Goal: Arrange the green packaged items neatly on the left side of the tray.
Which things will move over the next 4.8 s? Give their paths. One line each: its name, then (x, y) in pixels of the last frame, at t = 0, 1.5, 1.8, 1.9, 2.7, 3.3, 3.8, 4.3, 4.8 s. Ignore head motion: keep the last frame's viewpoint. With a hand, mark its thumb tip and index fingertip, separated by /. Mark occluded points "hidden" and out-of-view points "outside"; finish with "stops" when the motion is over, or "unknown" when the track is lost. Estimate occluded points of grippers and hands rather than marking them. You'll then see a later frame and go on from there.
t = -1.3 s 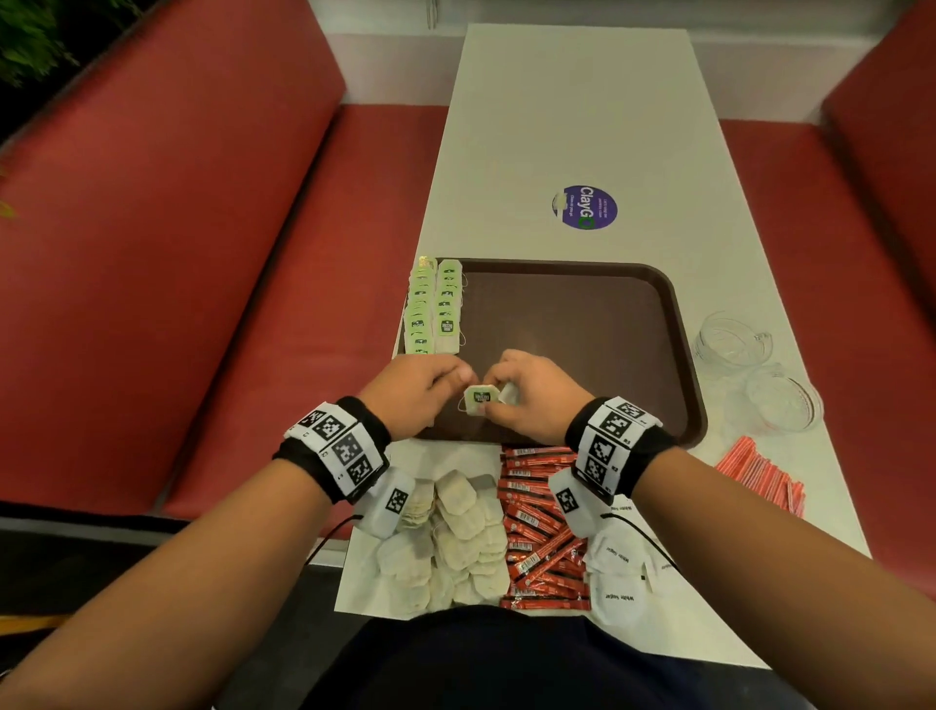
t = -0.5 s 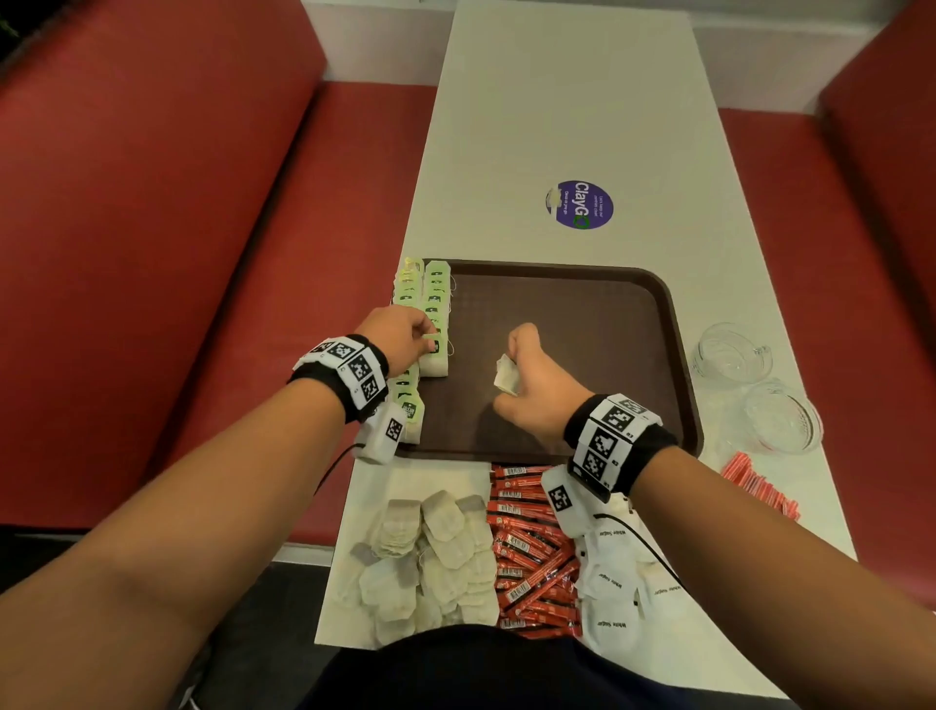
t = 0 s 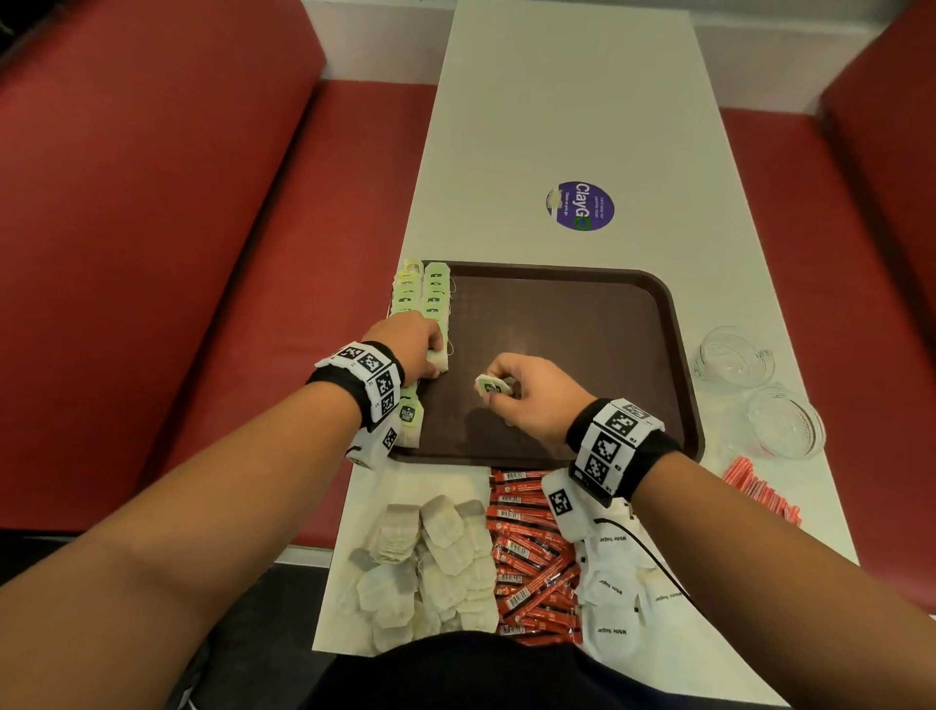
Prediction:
green-tagged tea bag: (493, 385) (437, 369) (436, 375) (432, 368) (432, 368) (432, 368) (432, 368) (432, 368) hidden
green-tagged tea bag: hidden hidden hidden hidden hidden (410, 513) (428, 437) (450, 397) (432, 373)
green-tagged tea bag: hidden hidden hidden hidden hidden (433, 523) (462, 423) (480, 402) (499, 406)
left hand: (438, 373)/(438, 349) (458, 342)/(428, 330) (458, 346)/(430, 335) (463, 343)/(438, 337) (388, 550)/(406, 512) (400, 512)/(408, 507) (414, 441)/(419, 434) (441, 386)/(440, 385) (431, 358)/(428, 343)
right hand: (483, 395)/(485, 390) (509, 464)/(497, 456) (507, 465)/(499, 457) (495, 470)/(492, 454) (464, 525)/(431, 517) (442, 514)/(435, 515) (455, 435)/(459, 426) (459, 418)/(465, 413) (483, 413)/(480, 401)

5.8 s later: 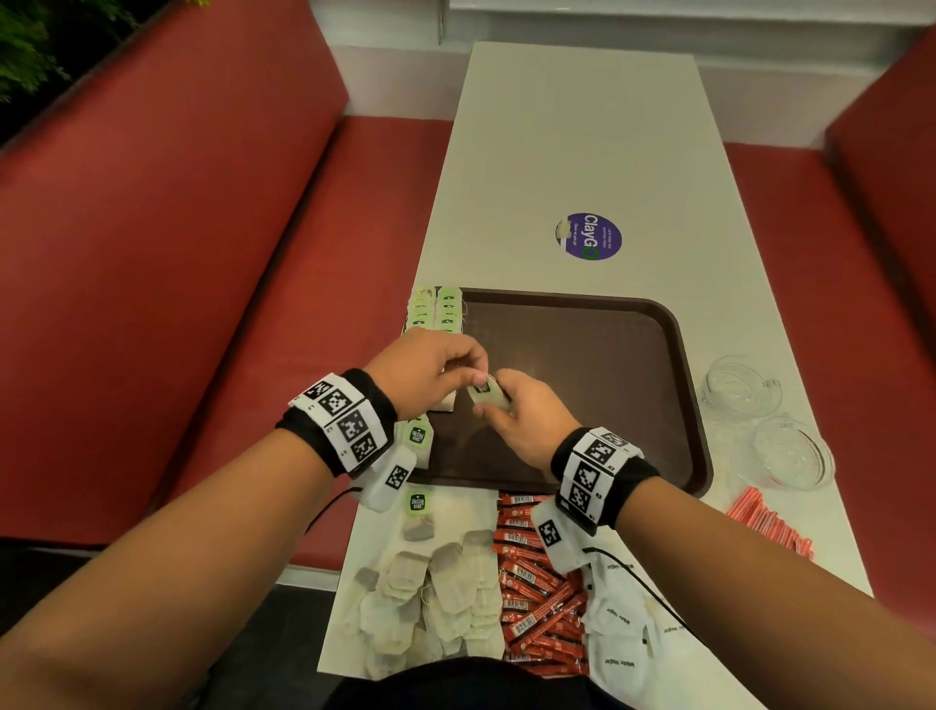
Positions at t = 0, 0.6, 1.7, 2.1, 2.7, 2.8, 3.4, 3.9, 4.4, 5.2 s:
green-tagged tea bag: (487, 391) (441, 403) (439, 396) (439, 396) (439, 396) (439, 396) (439, 396) (439, 396) (439, 396) hidden
green-tagged tea bag: (417, 514) (417, 514) (417, 514) (417, 514) (375, 501) (359, 494) (427, 520) (471, 500) (470, 474) (484, 425)
green-tagged tea bag: hidden hidden hidden hidden hidden hidden hidden (401, 601) (452, 502) (449, 435)
left hand: (484, 377)/(483, 379) (440, 380)/(445, 387) (420, 444)/(398, 432) (421, 469)/(407, 470) (383, 499)/(359, 473) (368, 496)/(358, 475) (424, 540)/(419, 518) (415, 543)/(419, 535) (449, 480)/(451, 457) (445, 408)/(448, 409)
right hand: (476, 404)/(489, 404) (504, 489)/(496, 483) (445, 444)/(431, 411) (450, 449)/(443, 412) (453, 503)/(452, 483) (447, 509)/(447, 483) (423, 533)/(445, 530) (469, 507)/(462, 496) (435, 484)/(451, 493) (451, 428)/(463, 438)

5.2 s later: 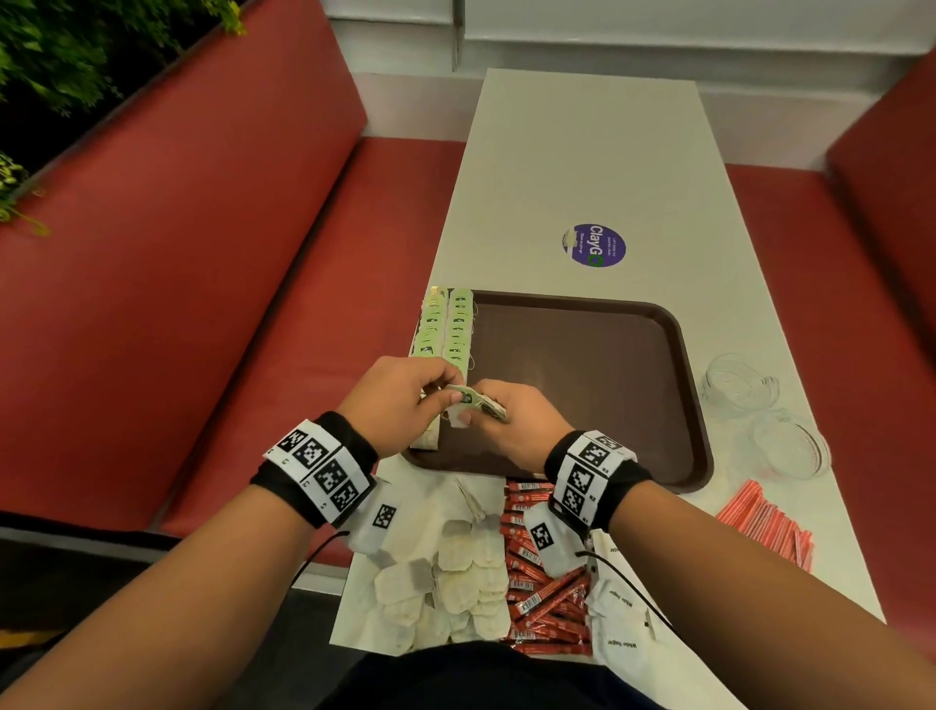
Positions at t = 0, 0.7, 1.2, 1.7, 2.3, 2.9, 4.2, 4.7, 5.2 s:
green-tagged tea bag: (493, 408) (519, 400) (517, 399) (508, 393) (518, 387) (520, 394) (522, 401) (519, 397) (508, 413)
green-tagged tea bag: (484, 403) (512, 398) (510, 397) (492, 395) (471, 389) (452, 415) (453, 408) (453, 408) hidden
green-tagged tea bag: hidden hidden hidden hidden (515, 386) (517, 396) (504, 402) (477, 387) (454, 417)
left hand: (458, 391)/(460, 392) (454, 386)/(451, 370) (453, 409)/(444, 391) (461, 412)/(445, 404) (466, 380)/(466, 377) (459, 418)/(458, 394) (489, 381)/(476, 388) (463, 381)/(462, 379) (449, 392)/(449, 384)
right hand: (462, 412)/(474, 420) (512, 409)/(512, 408) (497, 406)/(500, 403) (492, 402)/(497, 409) (496, 388)/(500, 399) (512, 401)/(509, 403) (491, 405)/(498, 390) (501, 404)/(503, 391) (509, 423)/(509, 423)

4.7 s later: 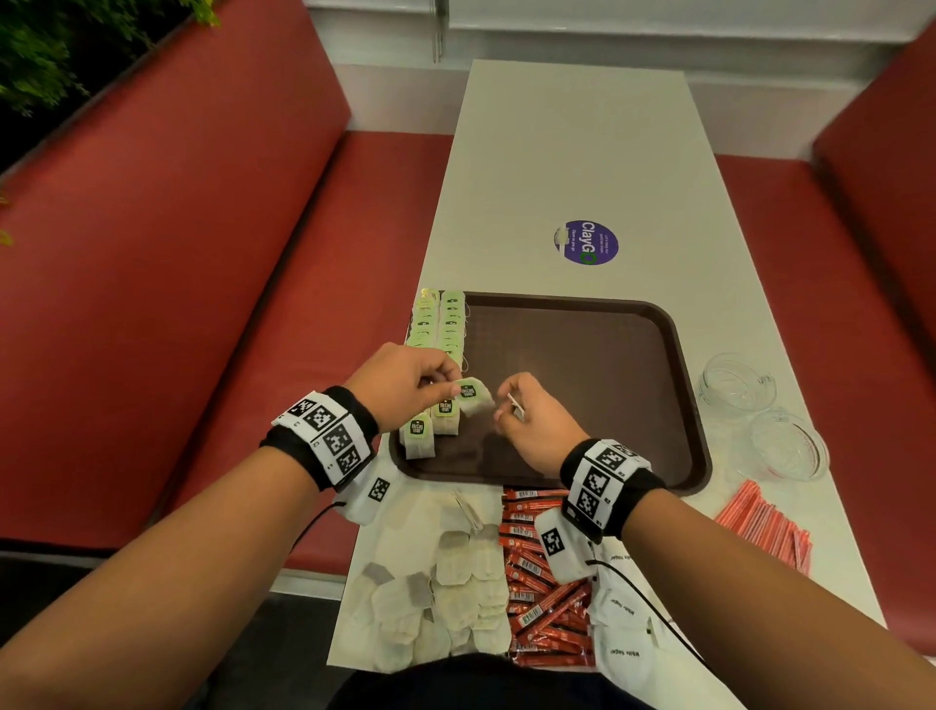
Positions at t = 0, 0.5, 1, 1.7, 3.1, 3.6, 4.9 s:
green-tagged tea bag: (515, 404) (504, 421) (495, 430) (441, 437) stops
green-tagged tea bag: (472, 395) (449, 425) (449, 424) hidden hidden hidden hidden
green-tagged tea bag: hidden hidden hidden hidden (450, 567) (463, 504) (420, 444)
green-tagged tea bag: hidden hidden hidden hidden (470, 466) (486, 492) (499, 452)
left hand: (458, 390)/(456, 388) (443, 399)/(443, 391) (452, 438)/(449, 412) (446, 422)/(446, 412) (444, 591)/(455, 556) (460, 498)/(456, 496) (429, 453)/(412, 438)
right hand: (497, 411)/(499, 398) (505, 431)/(506, 432) (492, 431)/(490, 428) (526, 477)/(524, 459) (464, 474)/(484, 480) (462, 519)/(468, 499) (493, 454)/(498, 455)

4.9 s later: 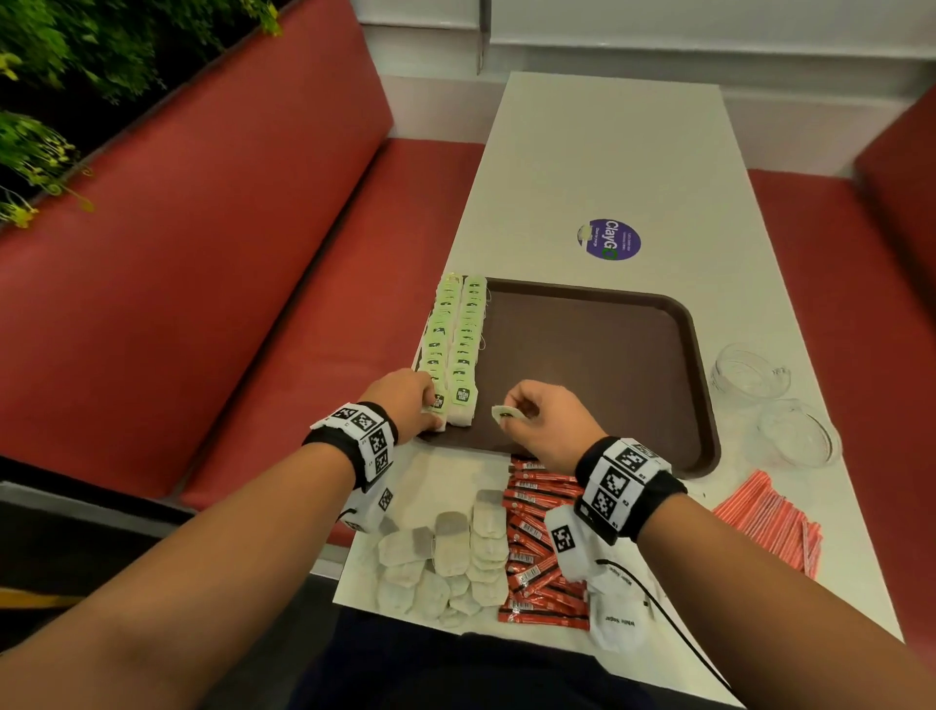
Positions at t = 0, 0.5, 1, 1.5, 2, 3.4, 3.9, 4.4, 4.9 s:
green-tagged tea bag: (507, 416) (464, 395) (460, 415) stops
green-tagged tea bag: hidden hidden hidden hidden hidden (497, 371) (497, 297) stops
green-tagged tea bag: hidden hidden hidden hidden hidden (522, 373) (555, 342) (546, 356) (548, 334)
left hand: (443, 420)/(427, 404) (464, 403)/(449, 398) (461, 422)/(443, 394) (404, 477)/(405, 465) (378, 526)/(369, 510) (496, 366)/(498, 366) (497, 287)/(497, 281) (507, 302)/(503, 292) (546, 273)/(536, 279)
right hand: (502, 418)/(506, 418) (479, 382)/(480, 383) (489, 422)/(476, 419) (446, 473)/(447, 450) (408, 557)/(387, 503) (492, 382)/(507, 391) (549, 354)/(561, 353) (553, 351)/(547, 351) (544, 338)/(554, 321)

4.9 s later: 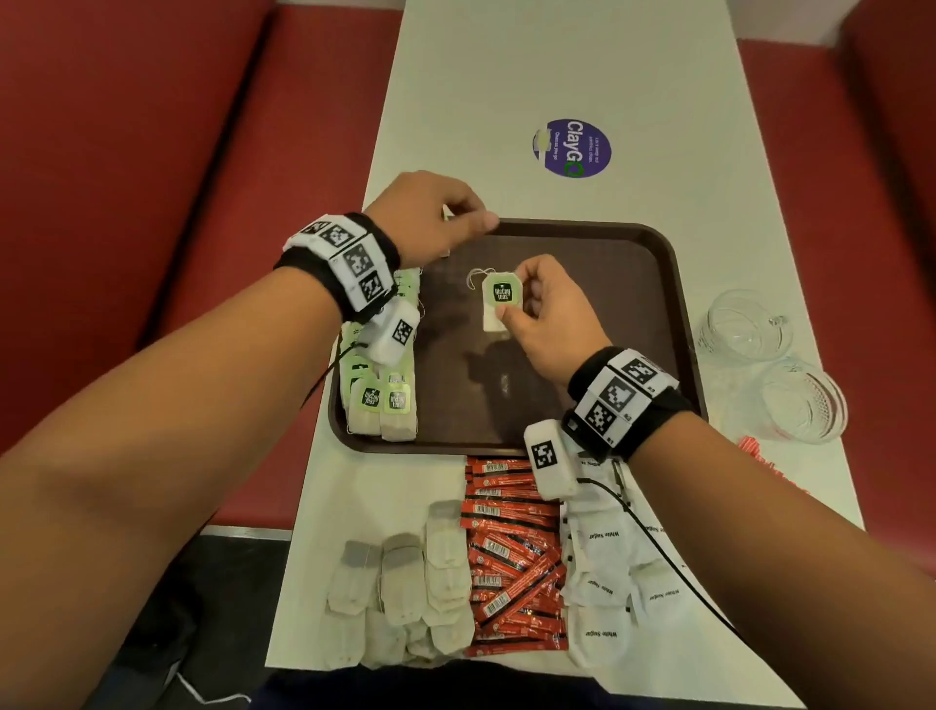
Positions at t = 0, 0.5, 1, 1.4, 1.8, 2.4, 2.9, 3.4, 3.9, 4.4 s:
green-tagged tea bag: (502, 300) (436, 221) (437, 242) (442, 259) (434, 255) (434, 255) (434, 255) (434, 255) hidden hidden
green-tagged tea bag: hidden hidden hidden hidden hidden (402, 586) (408, 457) (432, 358) (431, 258) (439, 254)
green-tagged tea bag: (445, 524) (445, 524) (445, 524) (445, 524) (445, 524) (443, 529) (466, 434) (474, 365) (506, 330) (491, 339)
left hand: (494, 215)/(482, 222) (433, 206)/(430, 200) (439, 230)/(418, 211) (461, 235)/(430, 237) (452, 377)/(440, 379) (409, 607)/(410, 576) (405, 448)/(410, 439) (431, 351)/(435, 341) (420, 237)/(427, 224) (440, 230)/(423, 220)
right hand: (497, 307)/(509, 286) (474, 399)/(485, 375) (501, 453)/(493, 447) (495, 456)/(491, 445) (449, 535)/(448, 506) (431, 526)/(438, 514) (454, 445)/(463, 450) (439, 373)/(451, 373) (494, 336)/(500, 343) (484, 339)/(487, 342)

